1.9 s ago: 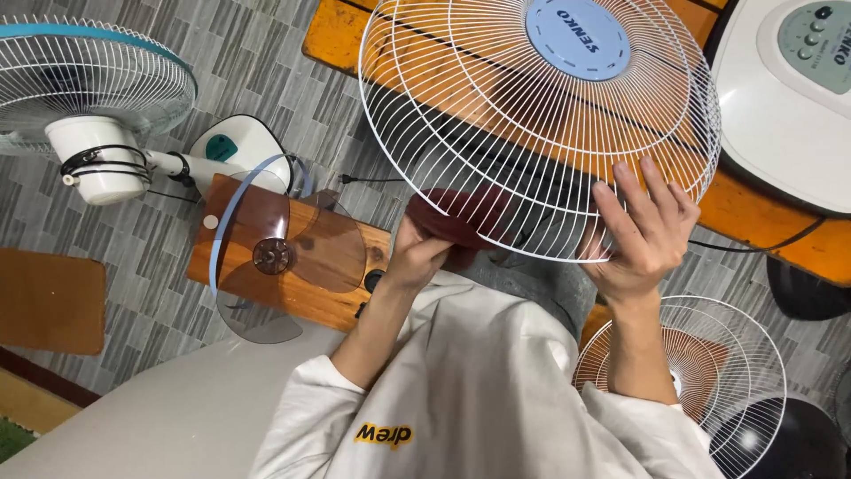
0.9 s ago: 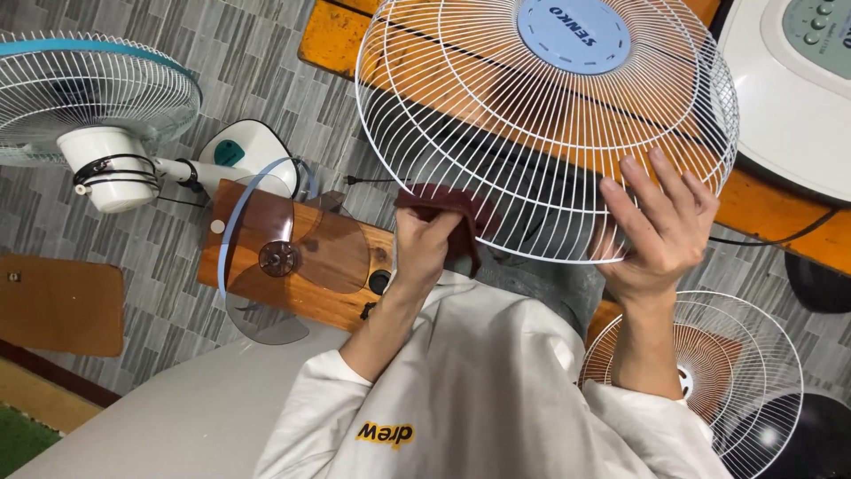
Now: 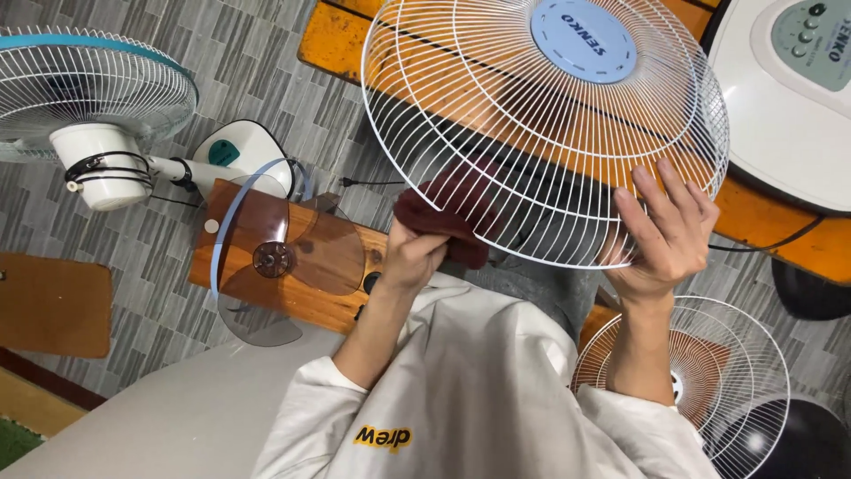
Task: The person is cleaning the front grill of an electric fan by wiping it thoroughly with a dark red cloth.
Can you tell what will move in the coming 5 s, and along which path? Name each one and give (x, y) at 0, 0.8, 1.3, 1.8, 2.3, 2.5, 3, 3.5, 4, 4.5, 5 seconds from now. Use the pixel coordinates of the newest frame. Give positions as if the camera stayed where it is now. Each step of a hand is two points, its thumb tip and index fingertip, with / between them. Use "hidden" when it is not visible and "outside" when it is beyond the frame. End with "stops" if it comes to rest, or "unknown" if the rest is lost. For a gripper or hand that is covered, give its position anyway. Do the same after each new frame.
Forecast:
white wire fan grill with blue SENKO badge: (549, 90) (551, 99) (558, 100) (560, 98) (558, 100) (556, 101) (558, 102) (552, 97) (552, 103) stops
dark red cloth: (449, 217) (454, 219) (470, 221) (473, 212) (448, 205) (449, 205) (466, 210) (454, 210) (445, 206) (445, 206) (453, 213)
left hand: (450, 237)/(437, 198) (475, 222)/(477, 211) (481, 244)/(481, 218) (485, 240)/(484, 206) (447, 207)/(449, 204) (459, 203)/(454, 196) (470, 234)/(469, 211) (458, 213)/(443, 219) (453, 201)/(449, 191) (466, 206)/(462, 198) (466, 229)/(463, 205)
right hand: (615, 220)/(615, 194) (606, 238)/(619, 203) (619, 237)/(632, 201) (619, 232)/(629, 195) (610, 225)/(619, 203) (615, 228)/(627, 204) (628, 243)/(640, 204) (600, 240)/(616, 198) (603, 228)/(614, 204) (607, 231)/(621, 208) (611, 233)/(628, 213)

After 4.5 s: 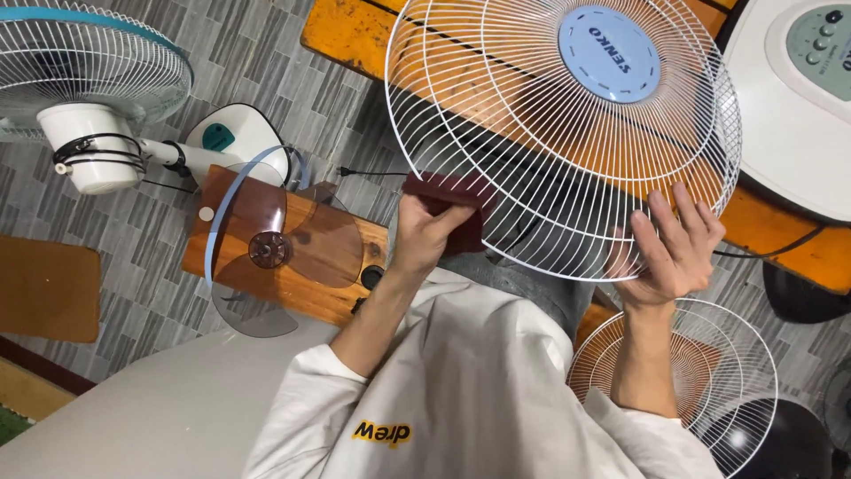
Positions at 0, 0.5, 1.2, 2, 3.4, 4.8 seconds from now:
dark red cloth: (453, 205) (462, 213) (450, 206) (457, 211) (457, 220) (469, 216)
left hand: (475, 205)/(472, 197) (475, 229)/(472, 205) (461, 205)/(457, 193) (465, 209)/(460, 197) (462, 233)/(466, 213) (473, 233)/(472, 210)
right hand: (618, 236)/(635, 214) (623, 238)/(641, 219) (620, 240)/(634, 218) (634, 239)/(648, 218) (623, 275)/(656, 231) (660, 257)/(681, 208)

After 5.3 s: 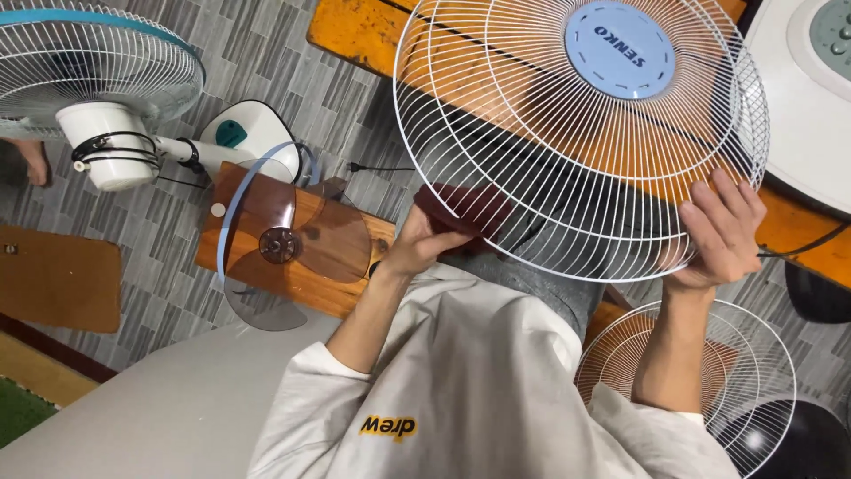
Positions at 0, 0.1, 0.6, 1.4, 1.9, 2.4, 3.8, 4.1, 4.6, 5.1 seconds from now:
dark red cloth: (465, 210) (466, 209) (459, 199) (467, 193) (457, 196) (449, 193) (443, 183) (457, 180) (442, 185) (442, 180)
left hand: (474, 233)/(475, 203) (470, 232)/(473, 195) (475, 205)/(465, 186) (470, 218)/(464, 187) (474, 218)/(469, 183) (472, 176)/(467, 169) (453, 161)/(452, 150) (447, 183)/(438, 151) (439, 206)/(438, 179) (449, 150)/(446, 144)
right hand: (660, 258)/(683, 208) (658, 257)/(680, 207) (667, 252)/(691, 198) (663, 250)/(694, 199) (661, 256)/(686, 200) (653, 257)/(671, 198) (651, 248)/(676, 192) (656, 250)/(681, 195) (653, 240)/(677, 201) (643, 232)/(662, 198)

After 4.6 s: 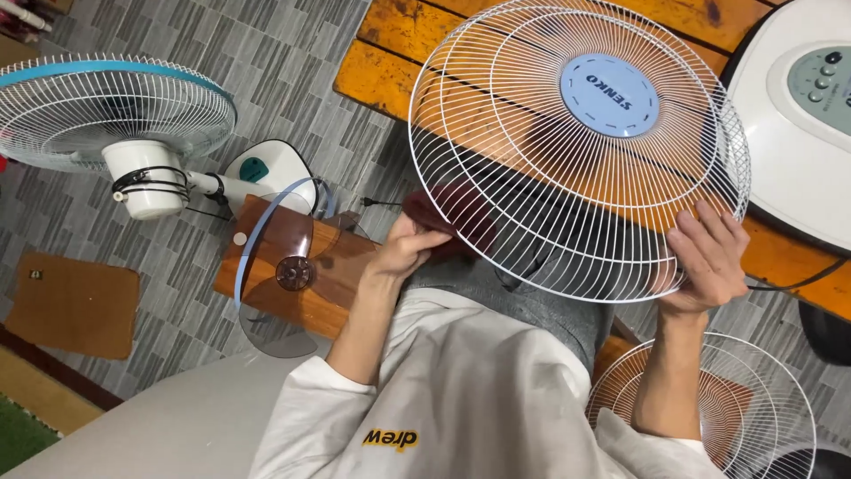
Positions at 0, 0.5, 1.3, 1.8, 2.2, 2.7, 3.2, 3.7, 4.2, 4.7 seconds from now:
white wire fan grill with blue SENKO badge: (582, 142) (580, 141) (582, 145) (583, 146) (587, 146) (590, 156) (582, 176) (575, 189) (572, 183) (575, 180)
dark red cloth: (453, 217) (454, 213) (467, 230) (472, 238) (456, 240) (447, 235) (450, 235) (441, 242) (436, 246) (443, 219)
left hand: (451, 236)/(451, 211) (461, 186)/(457, 181) (477, 238)/(476, 226) (479, 229)/(477, 225) (436, 237)/(441, 235) (398, 199)/(421, 200) (408, 270)/(405, 273) (415, 260)/(422, 238) (409, 267)/(409, 241) (400, 220)/(428, 208)
right hand: (652, 270)/(672, 234) (642, 262)/(658, 231) (673, 244)/(677, 231) (672, 246)/(679, 234) (673, 276)/(708, 234) (695, 266)/(696, 238) (683, 268)/(693, 248) (672, 282)/(684, 258) (662, 272)/(671, 257) (648, 272)/(658, 253)

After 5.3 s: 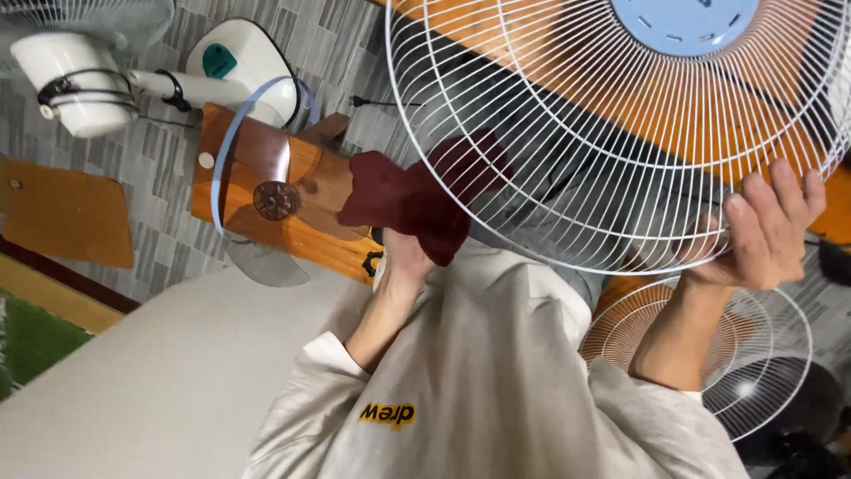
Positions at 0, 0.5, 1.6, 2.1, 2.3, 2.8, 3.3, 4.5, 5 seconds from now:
white wire fan grill with blue SENKO badge: (625, 77) (635, 72) (629, 63) (629, 58) (625, 57) (626, 67) (623, 62) (622, 73) (624, 74)
dark red cloth: (419, 196) (427, 195) (429, 165) (422, 159) (423, 145) (413, 167) (417, 157) (414, 171) (409, 161)
left hand: (403, 184)/(416, 178) (427, 170)/(436, 163) (437, 149)/(431, 145) (382, 143)/(418, 113) (415, 124)/(435, 98) (400, 147)/(420, 121) (436, 137)/(426, 133) (398, 129)/(407, 119) (402, 135)/(404, 113)
right hand: (698, 242)/(732, 198) (714, 226)/(738, 207) (711, 238)/(757, 207) (707, 253)/(751, 204) (701, 238)/(750, 203) (713, 258)/(774, 211) (704, 252)/(758, 202) (728, 239)/(754, 209) (709, 248)/(750, 211)

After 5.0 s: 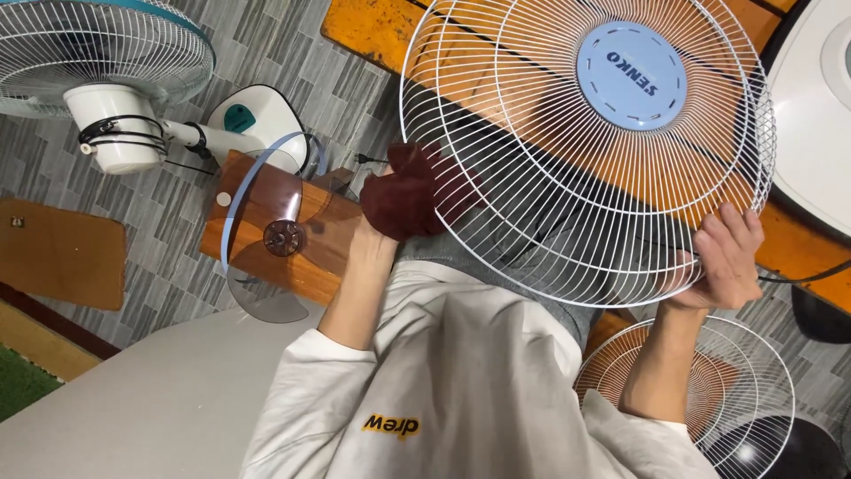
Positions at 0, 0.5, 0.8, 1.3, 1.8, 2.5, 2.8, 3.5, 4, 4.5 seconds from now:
white wire fan grill with blue SENKO badge: (593, 128) (585, 127) (585, 129) (582, 133) (573, 115) (574, 99) (587, 96) (590, 98) (595, 96) (622, 104)
dark red cloth: (412, 194) (400, 191) (403, 185) (401, 188) (422, 212) (464, 234) (472, 242) (501, 254) stops
left hand: (407, 172)/(410, 154) (397, 169)/(399, 165) (387, 155)/(381, 152) (388, 158)/(381, 159) (436, 184)/(416, 168) (460, 217)/(463, 210) (489, 220)/(498, 221) (535, 258)/(525, 249) (527, 255)/(516, 242) (504, 232)/(512, 225)
right hand: (671, 269)/(700, 237) (673, 253)/(685, 236) (677, 255)/(688, 238) (665, 258)/(679, 238) (652, 272)/(623, 237) (685, 236)/(644, 224) (637, 235)/(607, 221) (639, 232)/(615, 215) (642, 232)/(613, 217) (706, 242)/(662, 221)

